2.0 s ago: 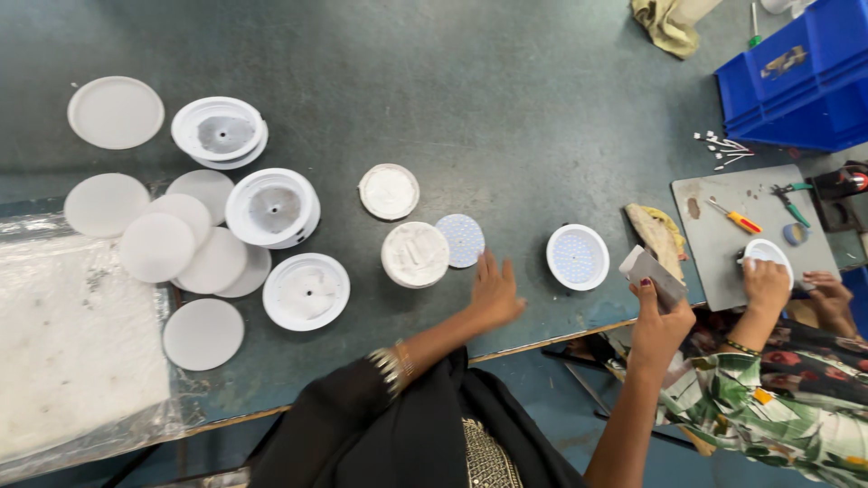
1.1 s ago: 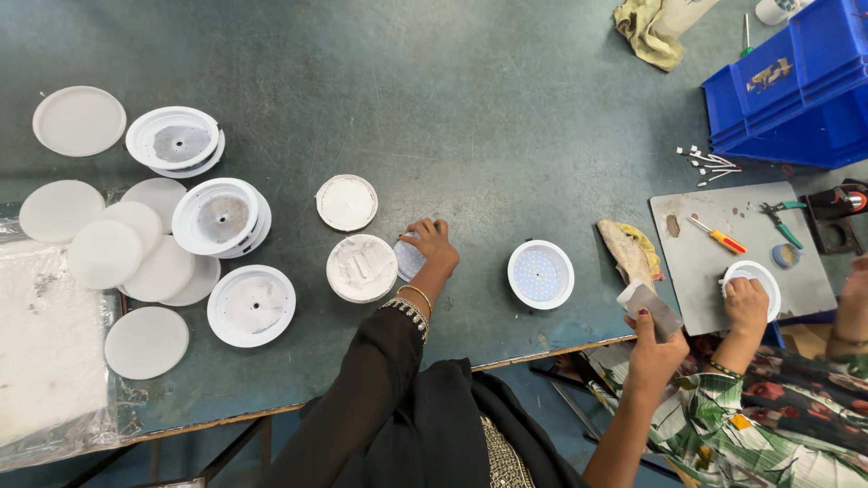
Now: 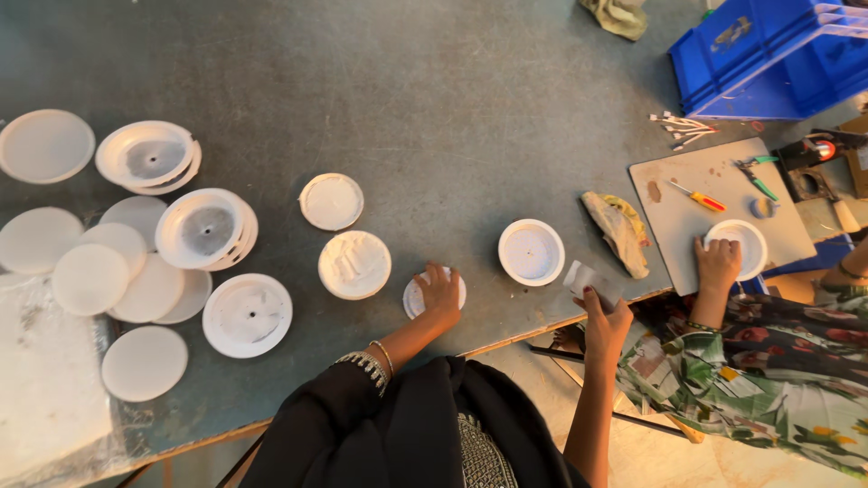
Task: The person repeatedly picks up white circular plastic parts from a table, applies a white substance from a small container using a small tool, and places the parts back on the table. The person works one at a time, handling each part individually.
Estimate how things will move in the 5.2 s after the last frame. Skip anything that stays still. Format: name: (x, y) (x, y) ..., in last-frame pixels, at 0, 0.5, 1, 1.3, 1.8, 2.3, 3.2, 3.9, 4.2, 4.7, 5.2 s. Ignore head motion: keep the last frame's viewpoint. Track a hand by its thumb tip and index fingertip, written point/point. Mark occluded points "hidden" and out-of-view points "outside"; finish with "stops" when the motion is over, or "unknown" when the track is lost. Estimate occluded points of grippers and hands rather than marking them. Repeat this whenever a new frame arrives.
metal scraper: (591, 285) (467, 239) (395, 273) (393, 263) (403, 252) (388, 261) (300, 298) (320, 291) (330, 271) (321, 305) (335, 289)
round LED board: (434, 293) (387, 285) (259, 330) (265, 301) (271, 303) (274, 294) (279, 294) (297, 302) (300, 300) (307, 297) (293, 301)
left hand: (450, 307)/(450, 265) (406, 310)/(386, 252) (224, 325)/(266, 298) (233, 296)/(278, 269) (237, 297)/(283, 272) (238, 288)/(289, 258) (245, 289)/(300, 260) (275, 294)/(312, 275) (285, 291)/(319, 273) (288, 285)/(332, 280) (263, 278)/(310, 273)
right hand: (589, 288)/(590, 286) (469, 245)/(471, 238) (402, 272)/(394, 266) (399, 267)/(395, 244) (403, 261)/(413, 236) (387, 267)/(397, 252) (319, 316)/(300, 290) (327, 301)/(306, 280) (329, 277)/(329, 263) (314, 308)/(299, 287) (346, 298)/(318, 284)

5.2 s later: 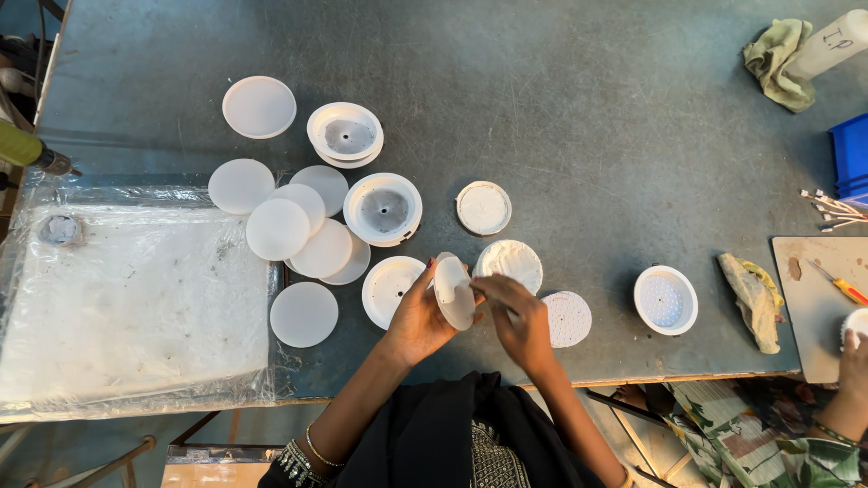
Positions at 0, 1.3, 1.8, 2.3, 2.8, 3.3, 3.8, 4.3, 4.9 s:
metal scraper: (486, 289) (481, 308) (463, 298) (467, 297) (456, 298) (537, 289) (611, 305) (647, 319) (794, 367)
round LED board: (454, 291) (449, 280) (437, 274) (443, 278) (437, 265) (403, 268) (404, 293) (395, 293) (571, 312)
white round lamp housing: (396, 291) (396, 291) (396, 291) (396, 291) (396, 291) (396, 291) (396, 291) (396, 294) (575, 313)
left hand: (427, 263)/(463, 268) (457, 286)/(434, 239) (432, 273)/(435, 233) (413, 256)/(455, 246) (399, 244)/(448, 239) (409, 256)/(403, 233) (419, 300)/(389, 262) (368, 303)/(360, 294) (501, 303)/(498, 282)
right hand: (492, 299)/(474, 281) (474, 316)/(474, 302) (456, 304)/(458, 292) (468, 302)/(453, 280) (464, 319)/(454, 290) (536, 309)/(530, 274) (610, 310)/(612, 291) (649, 328)/(655, 312) (796, 376)/(799, 364)

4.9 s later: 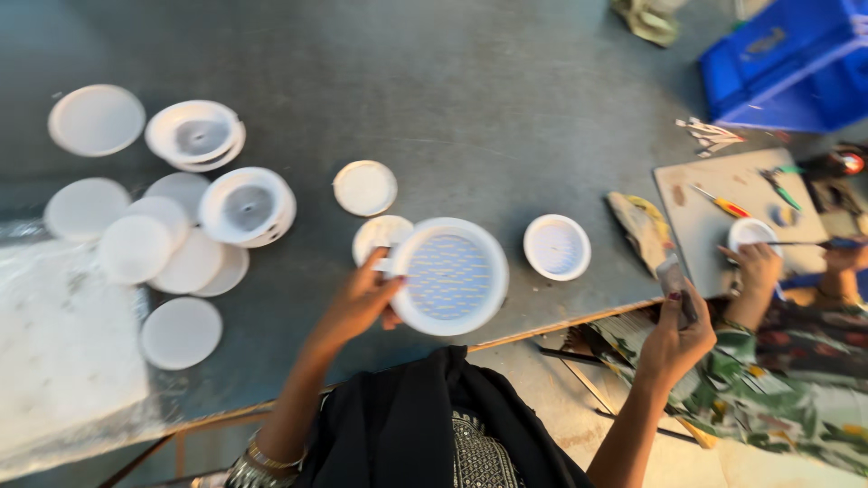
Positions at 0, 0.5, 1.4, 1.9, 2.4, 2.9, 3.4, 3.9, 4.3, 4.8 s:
metal scraper: (675, 287) (727, 375) (577, 238) (423, 245) (427, 261) (407, 250) (430, 246) (438, 244) (378, 244) (337, 269)
round LED board: (449, 277) (546, 244) (565, 240) stops
white round lamp housing: (448, 277) (549, 244) (566, 240) stops
white round lamp housing: (244, 205) (244, 205) (244, 205) (254, 207) (249, 203) (204, 226) (217, 250) (275, 269) (309, 263) (297, 263)
left hand: (399, 282)/(398, 261) (523, 246)/(513, 234) (238, 236)/(214, 243) (252, 223)/(244, 230) (258, 220)/(250, 221) (222, 251)/(227, 221) (203, 256)/(240, 230) (263, 258)/(296, 242) (296, 246)/(331, 235) (288, 255)/(310, 238)
right hand: (677, 295)/(680, 283) (728, 379)/(732, 371) (583, 248)/(582, 235) (426, 246)/(422, 235) (428, 265)/(424, 255) (409, 258)/(397, 236) (425, 246)/(435, 231) (438, 238)/(447, 232) (382, 249)/(379, 234) (349, 294)/(338, 269)

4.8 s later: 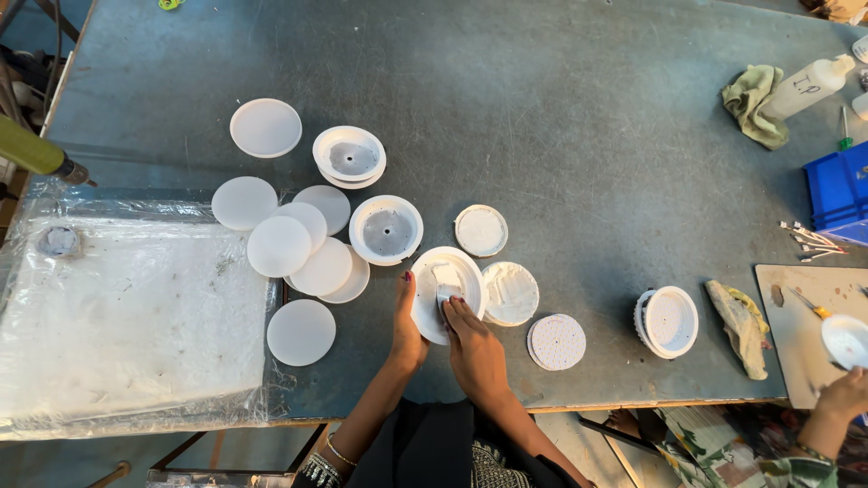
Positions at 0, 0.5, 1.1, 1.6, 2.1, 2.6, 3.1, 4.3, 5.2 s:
metal scraper: (446, 301) (471, 280) (458, 305) (468, 305) (459, 310) (471, 284) (477, 273) (473, 274) (446, 301)
white round lamp housing: (446, 294) (455, 300) (462, 294) (460, 291) (460, 283) (459, 286) (460, 287) (463, 290) (451, 279)
left hand: (405, 278)/(420, 265) (439, 289)/(436, 266) (444, 261)/(449, 258) (438, 249)/(451, 256) (455, 265)/(444, 248) (448, 268)/(441, 250) (443, 268)/(441, 252) (432, 260)/(444, 252) (426, 256)/(427, 244)
right hand: (453, 327)/(447, 301) (482, 280)/(480, 290) (456, 313)/(446, 289) (492, 317)/(474, 300) (459, 317)/(457, 296) (469, 287)/(463, 267) (474, 276)/(473, 257) (472, 273)/(469, 255) (449, 321)/(446, 295)

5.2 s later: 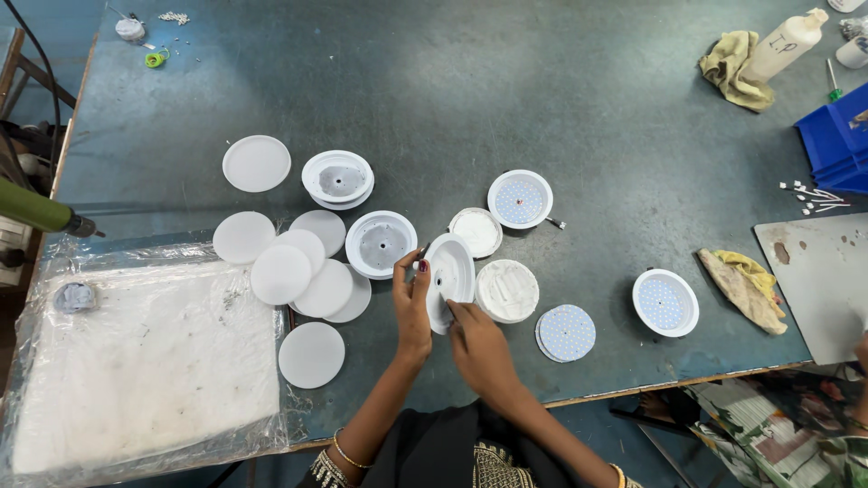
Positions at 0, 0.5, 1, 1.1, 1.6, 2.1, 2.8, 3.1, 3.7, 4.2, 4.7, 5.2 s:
metal scraper: (449, 306) (443, 296) (438, 302) (443, 313) (656, 290) (819, 412) (621, 299) (507, 300) (509, 290) (521, 296) (511, 293) (503, 272)
white round lamp housing: (448, 283) (443, 283) (434, 285) (427, 289) (408, 318) stops
round LED board: (567, 332) (567, 332) (567, 332) (567, 332) (567, 332) (564, 328) (535, 341) (384, 280) (396, 283) (420, 293) (426, 294) (434, 285)
left hand: (424, 265)/(424, 254) (413, 267)/(417, 257) (401, 271)/(405, 260) (391, 275)/(399, 266) (379, 312)/(377, 309) (585, 393)/(579, 339) (543, 365)/(530, 309) (365, 293)/(383, 266) (376, 295)/(385, 261) (399, 298)/(418, 268) (406, 297)/(425, 270) (400, 287)/(441, 257)
right hand: (454, 326)/(448, 301) (446, 316)/(434, 289) (443, 325)/(438, 295) (444, 319)/(434, 305) (659, 299)/(662, 287) (826, 419)/(826, 412) (626, 310)/(628, 298) (505, 308)/(508, 299) (502, 291)/(519, 277) (519, 297)/(523, 288) (509, 293)/(510, 286) (515, 280)/(504, 261)

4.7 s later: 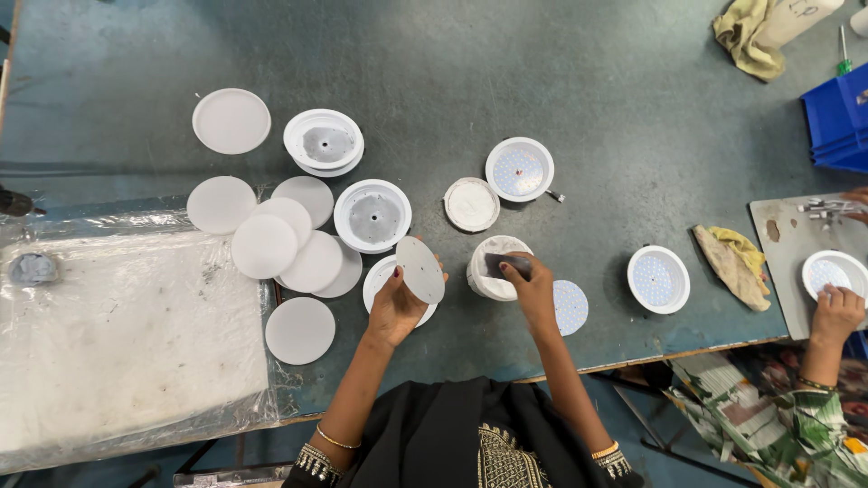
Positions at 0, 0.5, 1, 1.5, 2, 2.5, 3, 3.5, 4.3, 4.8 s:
metal scraper: (505, 266) (501, 249) (436, 250) (464, 282) (476, 259) (465, 299) (475, 271) (469, 297) (474, 262) (458, 291)
round LED board: (420, 270) (430, 263) (425, 261) (427, 266) (441, 284) (443, 277) (446, 269) (442, 259) (440, 261) (421, 253)
left hand: (399, 272)/(417, 242) (393, 263)/(435, 230) (395, 275)/(433, 232) (405, 286)/(430, 221) (432, 310)/(443, 237) (423, 270)/(450, 247) (417, 256)/(453, 242) (441, 271)/(429, 216) (420, 270)/(430, 221) (381, 249)/(408, 227)
right hand: (503, 267)/(504, 259) (513, 257)/(502, 236) (451, 280)/(439, 236) (468, 293)/(456, 265) (467, 264)/(468, 267) (456, 303)/(447, 276) (480, 280)/(467, 260) (463, 302)/(459, 287) (477, 276)/(468, 253) (471, 310)/(459, 283)

